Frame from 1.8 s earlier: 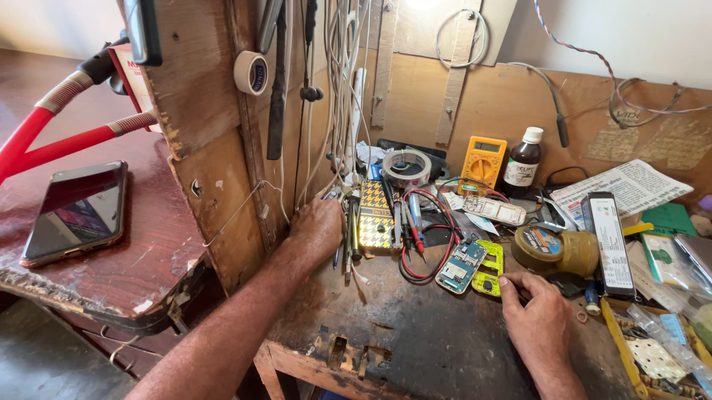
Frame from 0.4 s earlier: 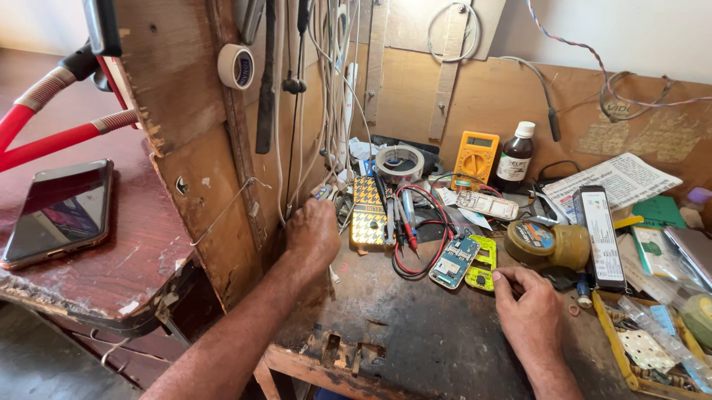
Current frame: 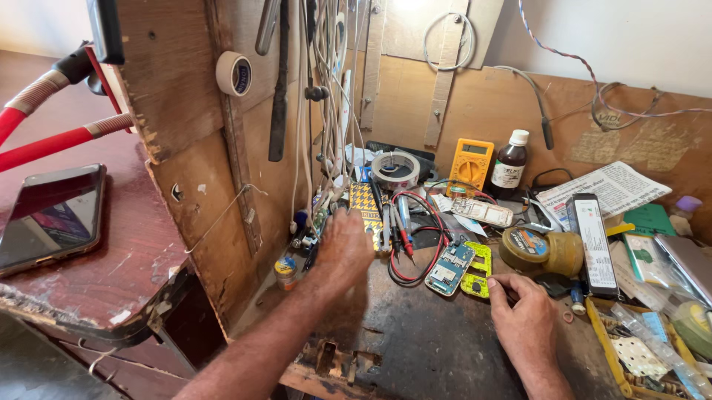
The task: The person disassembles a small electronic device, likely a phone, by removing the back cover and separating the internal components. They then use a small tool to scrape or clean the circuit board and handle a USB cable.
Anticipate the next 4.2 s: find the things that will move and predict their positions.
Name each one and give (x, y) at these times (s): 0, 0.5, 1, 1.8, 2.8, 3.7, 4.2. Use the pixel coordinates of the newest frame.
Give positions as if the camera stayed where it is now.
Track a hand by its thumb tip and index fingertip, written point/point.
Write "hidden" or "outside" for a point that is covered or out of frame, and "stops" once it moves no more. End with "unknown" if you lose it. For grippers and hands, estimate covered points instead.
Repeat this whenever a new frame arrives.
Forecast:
yellow houndstooth-cased phone: (366, 211) (369, 208) (385, 192) (376, 192) (357, 210) (368, 210) (368, 210)
phone circuit board with screen: (449, 269) (449, 269) (449, 269) (449, 269) (449, 269) (465, 266) (463, 262)
white phone front housing with keypad: (448, 271) (448, 271) (448, 271) (448, 271) (448, 271) (464, 268) (462, 264)
left hand: (368, 236)/(357, 224) (389, 232)/(351, 209) (408, 226)/(392, 214) (399, 235)/(372, 202) (387, 228)/(372, 191) (475, 292)/(458, 243) (475, 290)/(453, 241)

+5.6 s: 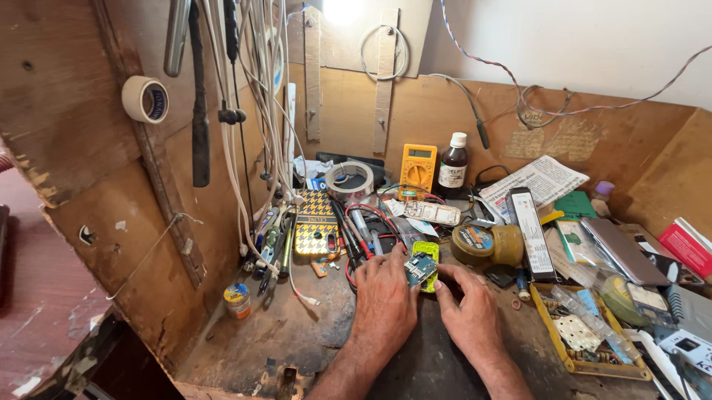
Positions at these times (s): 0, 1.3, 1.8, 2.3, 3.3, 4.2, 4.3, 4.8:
phone circuit board with screen: (419, 268) (396, 275) (396, 276) (397, 270) (400, 259) (426, 267) (426, 273) (422, 280)
white phone front housing with keypad: (419, 270) (396, 277) (396, 278) hidden hidden (426, 269) (426, 275) (422, 282)
yellow-green screwdriver with black cap: (287, 248) (287, 248) hidden hidden (435, 292) (475, 265) (474, 260) (465, 257)
left hand: (416, 289)/(399, 244) (378, 260)/(361, 236) (298, 251)/(288, 236) (445, 272)/(442, 252) (395, 269)/(380, 249) (429, 257)/(416, 236) (431, 263)/(422, 241) (426, 267)/(420, 249)
right hand: (438, 284)/(440, 267) (442, 279)/(445, 269) (440, 279)/(444, 270) (438, 287)/(456, 251) (420, 291)/(430, 268) (458, 258)/(461, 251) (455, 257)/(458, 250) (449, 256)/(447, 250)

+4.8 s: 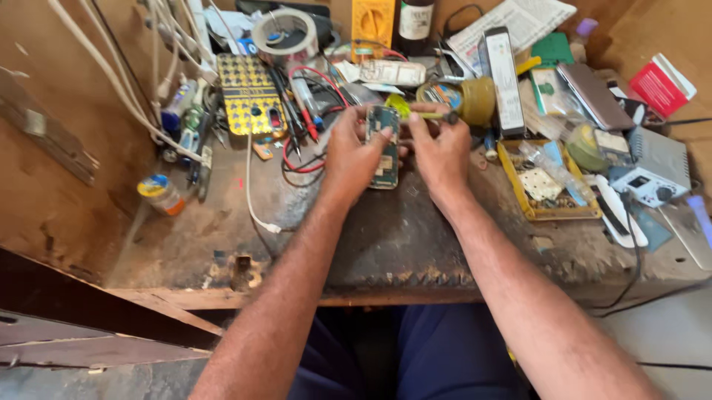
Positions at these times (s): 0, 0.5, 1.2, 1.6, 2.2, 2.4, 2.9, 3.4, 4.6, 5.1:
phone circuit board with screen: (383, 147) (384, 142) (384, 142) (378, 135) (365, 128) stops
white phone front housing with keypad: (383, 149) (384, 144) (384, 145) (378, 138) (365, 131) stops
yellow-green screwdriver with black cap: (432, 116) (452, 106) (455, 109) (456, 110) (442, 118) (440, 118) (438, 119) (435, 121) (436, 117) (428, 125)
left hand: (387, 131)/(379, 111) (391, 131)/(388, 100) (393, 132)/(391, 100) (379, 122)/(378, 103) (356, 115)/(358, 98) (354, 115)/(356, 96) (356, 115)/(362, 95) (354, 100)/(368, 96) (380, 117)/(378, 107) (383, 120)/(374, 106)
right hand: (413, 115)/(411, 109) (430, 107)/(426, 104) (431, 107)/(429, 104) (434, 107)/(429, 109) (418, 118)/(414, 122) (415, 119)/(411, 123) (419, 116)/(406, 121) (418, 116)/(400, 123) (418, 118)/(408, 124) (408, 125)/(406, 135)

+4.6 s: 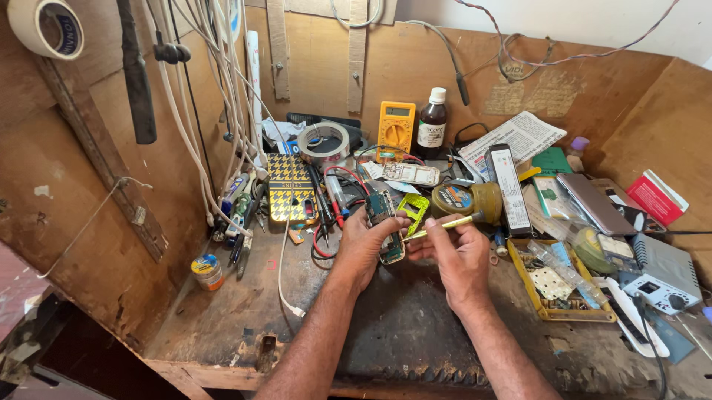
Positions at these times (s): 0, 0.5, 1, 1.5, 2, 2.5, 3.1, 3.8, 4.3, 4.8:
phone circuit board with screen: (385, 227) (384, 227) (385, 228) (386, 227) (376, 225) (377, 225) (377, 224) (379, 219) (404, 221) (388, 205)
white phone front housing with keypad: (387, 229) (385, 230) (386, 230) (387, 230) (377, 227) (378, 227) (379, 227) (379, 220) (405, 223) (388, 205)
yellow-green screwdriver with black cap: (447, 224) (440, 230) (439, 228) (439, 228) (443, 227) (439, 228) (437, 227) (418, 222) (455, 202) (445, 212)
left hand: (398, 220)/(397, 210) (401, 222)/(393, 209) (403, 224)/(396, 209) (403, 224)/(397, 208) (390, 212)/(382, 206) (392, 215)/(384, 207) (394, 216)/(383, 205) (367, 201)/(377, 190) (402, 222)/(390, 207) (384, 209)/(393, 204)
right hand: (431, 223)/(423, 228) (423, 229)/(421, 236) (423, 227)/(420, 235) (423, 227)/(418, 235) (426, 224)/(425, 231) (426, 223)/(418, 229) (425, 222)/(416, 227) (413, 227)/(404, 233) (435, 206)/(433, 213) (468, 193)/(438, 203)

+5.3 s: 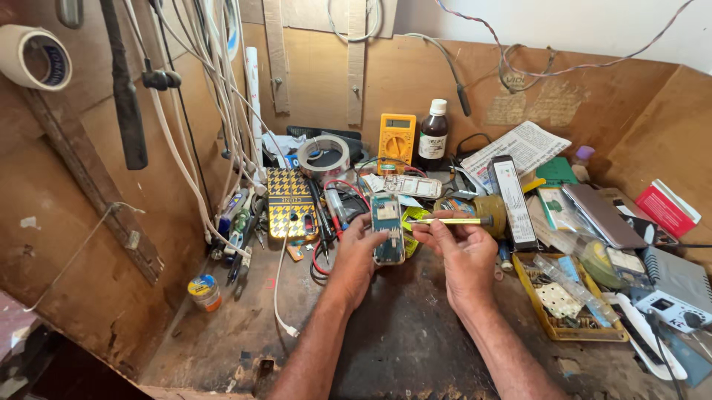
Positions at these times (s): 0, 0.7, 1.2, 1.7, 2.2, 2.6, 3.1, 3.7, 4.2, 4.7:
phone circuit board with screen: (387, 228) (385, 233) (385, 233) (383, 234) (390, 236) (393, 238) (373, 237) stops
white phone front housing with keypad: (387, 229) (381, 237) (379, 238) (380, 239) (385, 243) (386, 246) (386, 244) (385, 238) (409, 228) (401, 250)
yellow-green screwdriver with black cap: (451, 221) (446, 226) (443, 228) (445, 229) (449, 225) (449, 226) (450, 226) (431, 224) (454, 225) (445, 232)
left hand: (386, 230)/(387, 211) (402, 244)/(385, 201) (404, 246)/(390, 205) (407, 242)/(392, 208) (409, 247)/(385, 206) (409, 246)/(391, 207) (375, 227)/(398, 223) (352, 216)/(378, 207) (349, 218)/(378, 209) (349, 210)/(365, 213)
right hand: (436, 221)/(433, 214) (424, 226)/(420, 221) (423, 226)/(421, 225) (429, 223)/(422, 223) (429, 221)/(429, 215) (431, 222)/(426, 216) (436, 219)/(428, 217) (420, 227)/(414, 244) (432, 224)/(426, 241) (418, 225)/(422, 228)

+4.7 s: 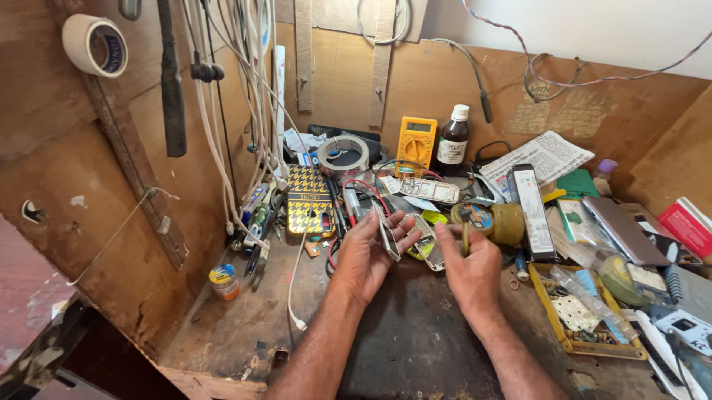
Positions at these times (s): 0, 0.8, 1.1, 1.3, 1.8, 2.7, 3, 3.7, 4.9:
phone circuit board with screen: (387, 236) (419, 235) (417, 250) (415, 252) (408, 247) (412, 257) (412, 257) (413, 257) (424, 229)
yellow-green screwdriver with black cap: (465, 237) (479, 238) (475, 237) (469, 236) (488, 226) (461, 231) (461, 231) (460, 232) (476, 219)
left hand: (370, 210)/(385, 214) (390, 209)/(414, 220) (400, 237)/(425, 233) (407, 232)/(429, 239) (398, 226)/(412, 213) (408, 237)/(420, 215) (408, 237)/(421, 215) (410, 241)/(421, 215) (436, 249)/(411, 218)
right hand: (439, 228)/(441, 231) (449, 228)/(446, 224) (446, 228)/(438, 220) (442, 229)/(436, 216) (493, 216)/(471, 219) (440, 229)/(442, 225) (441, 229)/(443, 224) (440, 229)/(441, 223) (472, 219)/(455, 229)

